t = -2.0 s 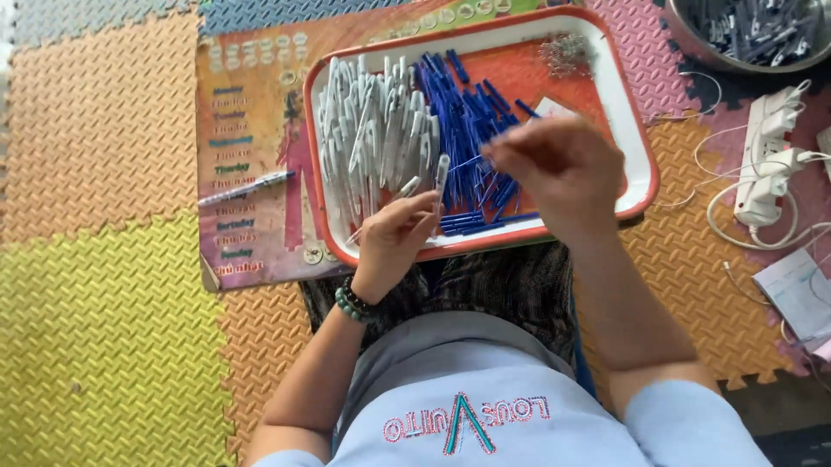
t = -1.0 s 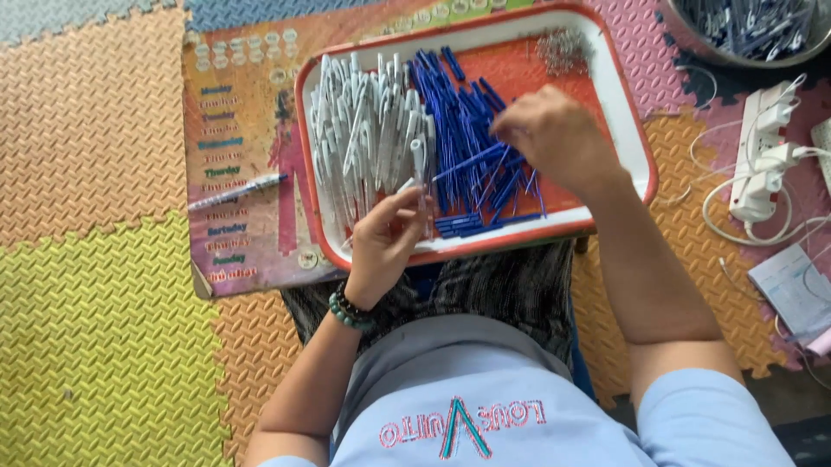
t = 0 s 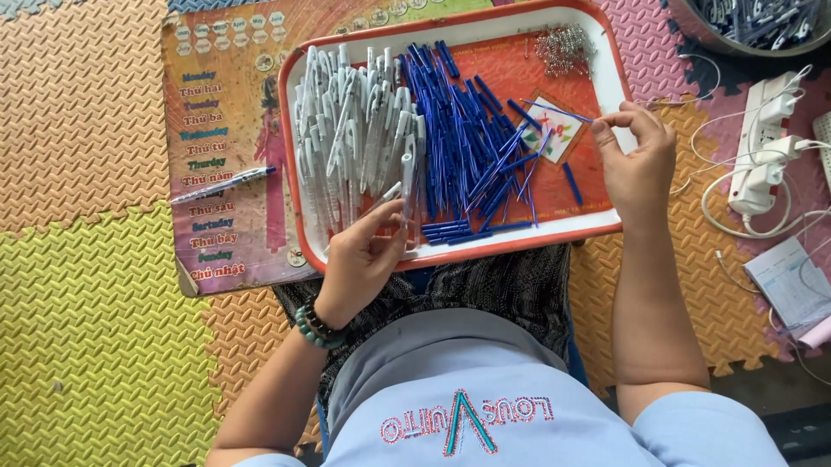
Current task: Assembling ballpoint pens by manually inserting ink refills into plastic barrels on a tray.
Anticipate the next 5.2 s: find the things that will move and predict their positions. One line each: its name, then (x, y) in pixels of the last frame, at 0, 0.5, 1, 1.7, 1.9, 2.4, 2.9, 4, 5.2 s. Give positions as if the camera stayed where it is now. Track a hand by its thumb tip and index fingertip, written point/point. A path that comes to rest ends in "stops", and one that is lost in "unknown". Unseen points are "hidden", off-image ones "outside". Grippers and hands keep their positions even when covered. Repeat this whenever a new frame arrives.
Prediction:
white and clear pen barrel: (408, 189) (400, 208) (431, 208) (430, 209) (418, 200) (420, 199) (423, 205) (420, 205) (351, 197)
thin blue ink refill: (558, 112) (561, 129) (476, 125) hidden hidden hidden hidden hidden hidden
short blue pen plunger: (573, 184) (573, 184) (573, 184) (573, 184) (573, 184) (511, 168) (452, 152) (437, 164) hidden
left hand: (403, 236)/(403, 202) (405, 251)/(400, 217) (428, 233)/(428, 207) (429, 236)/(428, 205) (422, 233)/(416, 195) (415, 226)/(416, 193) (411, 227)/(421, 196) (408, 226)/(421, 198) (329, 202)/(338, 178)
right hand: (593, 123)/(601, 126) (599, 139)/(613, 142) (496, 93)/(514, 78) (464, 164)/(463, 152) (568, 175)/(571, 167) (535, 183)/(534, 152) (453, 140)/(473, 124) (443, 150)/(443, 138) (461, 163)/(460, 133)

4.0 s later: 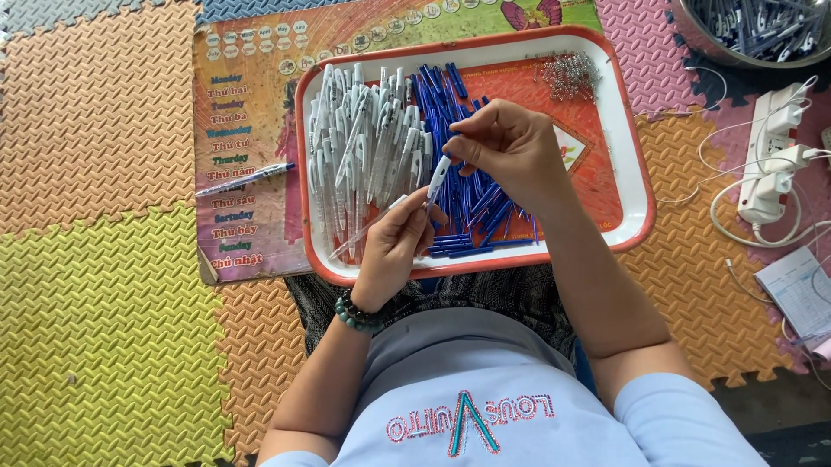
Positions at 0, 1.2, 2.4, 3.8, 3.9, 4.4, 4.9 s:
white and clear pen barrel: (432, 191) (368, 180) (234, 159) stops
white and clear pen barrel: (369, 226) (369, 226) (379, 218) (457, 220) (459, 220) (454, 215) (450, 210)
left hand: (419, 215)/(433, 188) (345, 189)/(355, 166) (400, 219)/(386, 207) (453, 204)/(460, 194) (455, 206)/(462, 195) (454, 198)/(459, 184) (442, 199)/(443, 181)
right hand: (455, 138)/(455, 127) (472, 151)/(472, 123) (550, 101)/(561, 96) (467, 148)/(464, 148) (467, 149)/(464, 150) (479, 172)/(472, 166) (556, 148)/(568, 155)

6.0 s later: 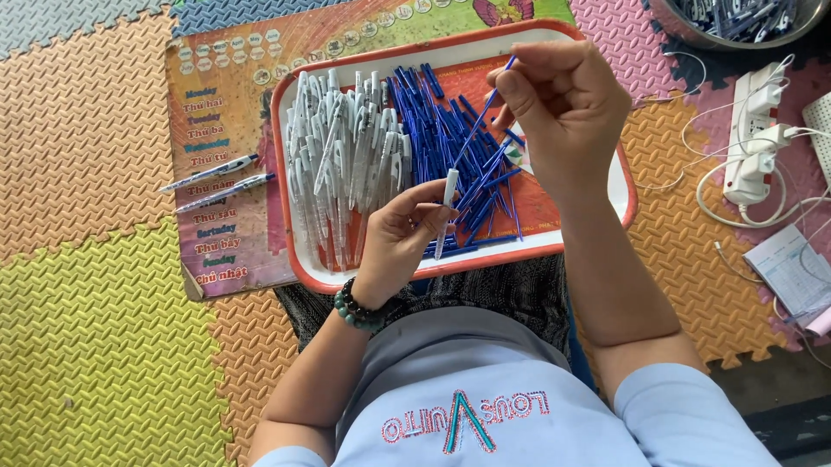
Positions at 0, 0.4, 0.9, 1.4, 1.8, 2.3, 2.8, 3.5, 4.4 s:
thin blue ink refill: (483, 113) (491, 112) (447, 193) hidden hidden hidden hidden hidden hidden
short blue pen plunger: hidden hidden hidden (503, 172) (490, 110) (453, 145) (446, 153) (442, 170) (445, 170)
left hand: (447, 214)/(450, 184) (447, 215)/(450, 185) (444, 210)/(447, 180) (430, 204)/(429, 177) (442, 210)/(443, 180) (439, 208)/(440, 180) (435, 212)/(437, 183) stops
right hand: (501, 75)/(517, 65) (510, 72)/(527, 61) (453, 154)/(453, 143) (496, 182)/(500, 171) (480, 132)/(488, 93) (458, 150)/(463, 112) (448, 145)/(442, 130) (446, 162)/(437, 161) (446, 169)/(444, 166)

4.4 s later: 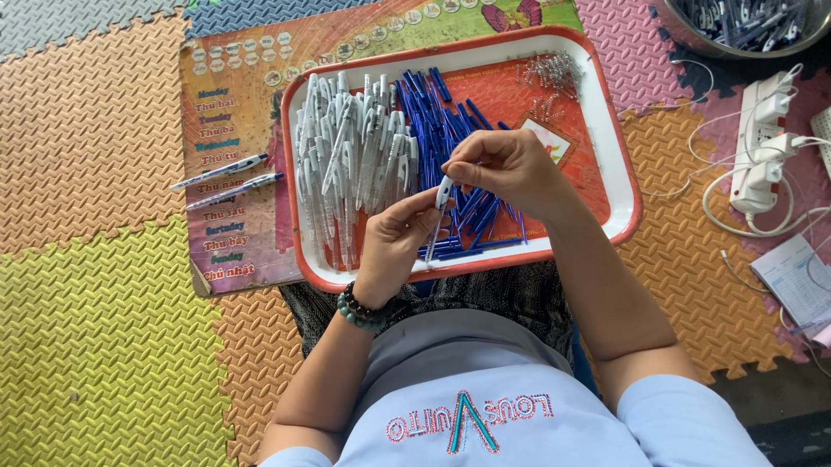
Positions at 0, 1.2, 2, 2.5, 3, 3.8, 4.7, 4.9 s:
white and clear pen barrel: (438, 217) (257, 164) (241, 163) stops
white and clear pen barrel: hidden hidden (401, 185) (435, 208) (437, 211) (427, 198) (446, 213) (447, 214)
thin blue ink refill: hidden hidden (494, 240) (494, 240) (494, 240) (496, 238) (479, 127) (484, 126)
left hand: (437, 214)/(440, 188) (261, 174)/(255, 144) (404, 200)/(391, 197) (436, 213)/(434, 185) (438, 217)/(436, 186) (428, 207)/(423, 178) (448, 219)/(451, 196) (448, 221)/(452, 197)
right hand: (452, 170)/(450, 167) (568, 114)/(562, 107) (520, 126)/(515, 118) (442, 155)/(449, 137) (448, 172)/(451, 157) (530, 230)/(529, 223) (491, 106)/(509, 79) (494, 103)/(512, 77)

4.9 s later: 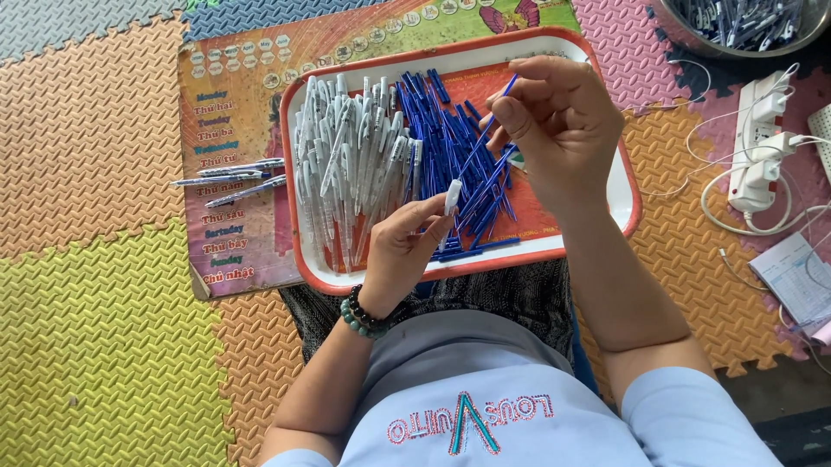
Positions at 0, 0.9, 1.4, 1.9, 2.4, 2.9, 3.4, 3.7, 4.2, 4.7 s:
white and clear pen barrel: (448, 215) (422, 199) (431, 204) (445, 213) (445, 217) (443, 217) (444, 216) (438, 214) (436, 217) (424, 212)
short blue pen plunger: hidden hidden hidden (465, 136) (460, 155) (459, 157) (463, 166) (459, 163) (455, 174) hidden
left hand: (449, 222)/(453, 198) (422, 207)/(417, 176) (431, 213)/(427, 185) (444, 222)/(445, 191) (443, 223)/(445, 193) (441, 223)/(445, 194) (445, 223)/(450, 194) (438, 222)/(443, 194) (435, 223)/(441, 198) (416, 222)/(424, 197)
right hand: (496, 104)/(514, 77) (469, 181)/(472, 178) (463, 175)/(467, 160) (464, 148)/(470, 111) (461, 155)/(461, 126) (461, 157)/(459, 137) (467, 151)/(464, 138) (467, 148)/(462, 146) (458, 170)/(456, 168) (460, 168)/(456, 161)

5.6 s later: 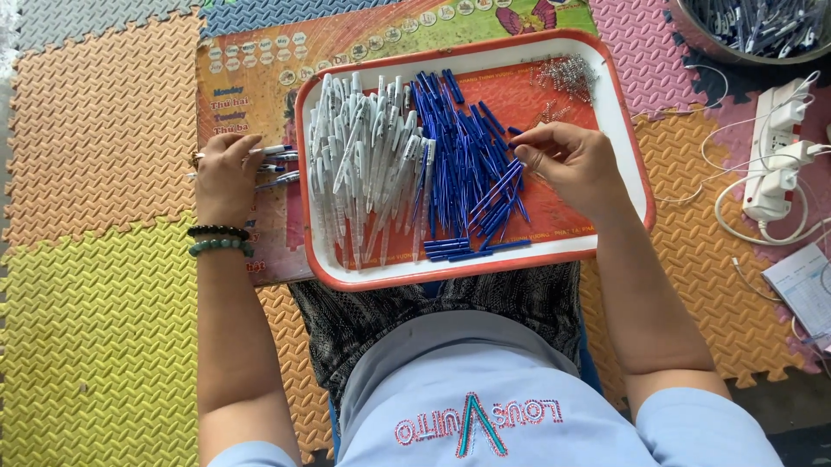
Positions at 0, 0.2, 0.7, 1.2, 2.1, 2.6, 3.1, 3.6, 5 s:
white and clear pen barrel: (426, 182) (426, 182) (426, 182) (426, 182) (426, 182) (440, 176) (456, 194) (407, 185) (434, 211)
left hand: (260, 153)/(256, 136) (263, 163)/(244, 145) (284, 165)/(277, 157) (401, 196)/(394, 189) (423, 181)/(403, 180) (440, 183)/(434, 182) (453, 204)/(452, 188) (403, 187)/(403, 175) (436, 217)/(433, 196)
right hand: (515, 149)/(516, 140) (520, 145)/(522, 138) (514, 152)/(518, 146) (537, 139)/(542, 150) (534, 124)/(539, 120) (504, 126)/(504, 115) (471, 145)/(477, 131) (446, 146)/(446, 143) (520, 180)/(520, 171)

